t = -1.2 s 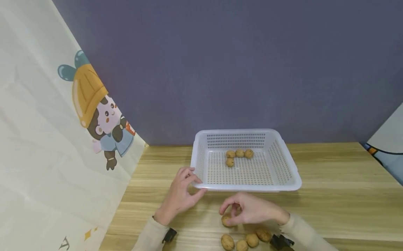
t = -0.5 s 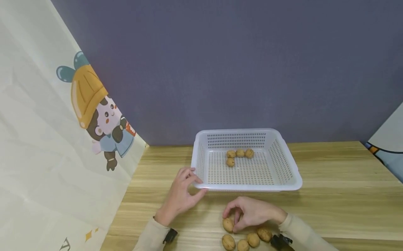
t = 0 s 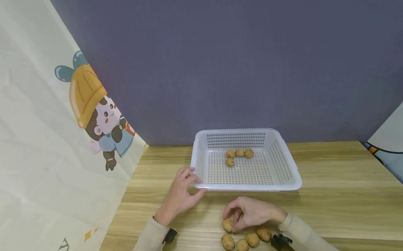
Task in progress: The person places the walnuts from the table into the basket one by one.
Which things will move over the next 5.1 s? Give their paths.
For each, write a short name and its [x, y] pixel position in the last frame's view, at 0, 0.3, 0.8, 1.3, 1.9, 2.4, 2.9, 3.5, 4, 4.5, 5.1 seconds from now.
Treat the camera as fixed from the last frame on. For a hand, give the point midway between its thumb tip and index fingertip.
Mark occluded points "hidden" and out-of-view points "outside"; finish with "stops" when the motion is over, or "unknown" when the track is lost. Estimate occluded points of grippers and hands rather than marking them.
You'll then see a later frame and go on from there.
brown walnut: [228, 225] [229, 224] [234, 221] [238, 203] [230, 169] [230, 157] [233, 154] [237, 163] [238, 167] [237, 170] [237, 170]
right hand: [231, 228] [231, 227] [236, 225] [239, 206] [231, 170] [233, 156] [235, 153] [240, 163] [241, 166] [241, 161] [244, 159]

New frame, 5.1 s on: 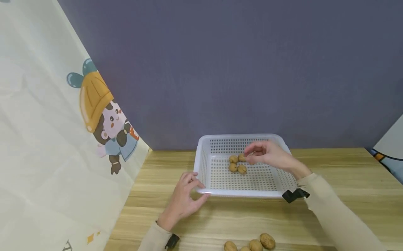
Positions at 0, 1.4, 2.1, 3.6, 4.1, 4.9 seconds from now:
brown walnut: [268, 241] [268, 241] [267, 244] [267, 231] [261, 208] [250, 163]
right hand: [249, 158] [265, 238] [272, 244] [273, 233] [266, 208] [254, 162]

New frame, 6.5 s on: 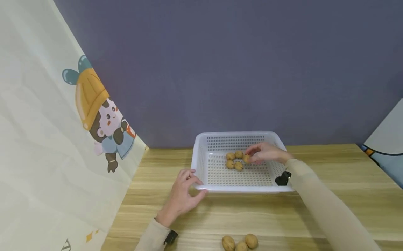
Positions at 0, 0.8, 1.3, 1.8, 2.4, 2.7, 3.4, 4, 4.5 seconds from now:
brown walnut: [251, 241] [251, 241] [251, 241] [251, 241] [251, 241] [251, 241] [254, 243] [256, 238] [256, 223]
right hand: [249, 158] [251, 163] [248, 152] [237, 195] [243, 238] [248, 242] [254, 245] [257, 239] [259, 225]

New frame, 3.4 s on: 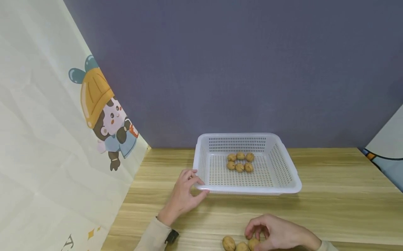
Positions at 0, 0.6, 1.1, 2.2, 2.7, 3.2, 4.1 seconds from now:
brown walnut: [254, 244] [256, 238] [257, 224] [251, 166] [244, 147] [243, 150] [243, 158]
right hand: [254, 246] [257, 240] [260, 226] [255, 164] [247, 145] [244, 148] [246, 156]

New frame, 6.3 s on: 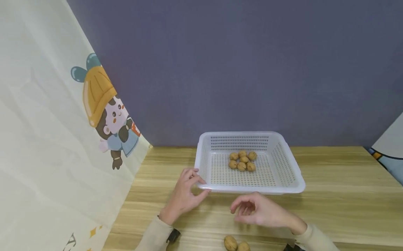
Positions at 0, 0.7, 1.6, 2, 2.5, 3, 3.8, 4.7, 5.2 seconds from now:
brown walnut: [244, 247] [244, 247] [244, 246] [243, 244] [245, 240] [245, 217] [244, 164] [239, 145] [237, 158]
right hand: [237, 218] [245, 239] [246, 248] [247, 247] [249, 243] [250, 220] [249, 164] [242, 146] [239, 158]

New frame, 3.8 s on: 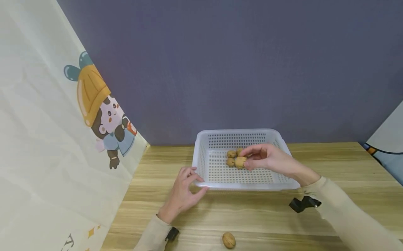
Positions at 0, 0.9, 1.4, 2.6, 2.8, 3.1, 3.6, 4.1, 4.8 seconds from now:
brown walnut: [241, 162] [236, 143] [235, 156] stops
right hand: [246, 162] [239, 144] [237, 156] [235, 147] [232, 157] [229, 175] [236, 222] [235, 239] [233, 242]

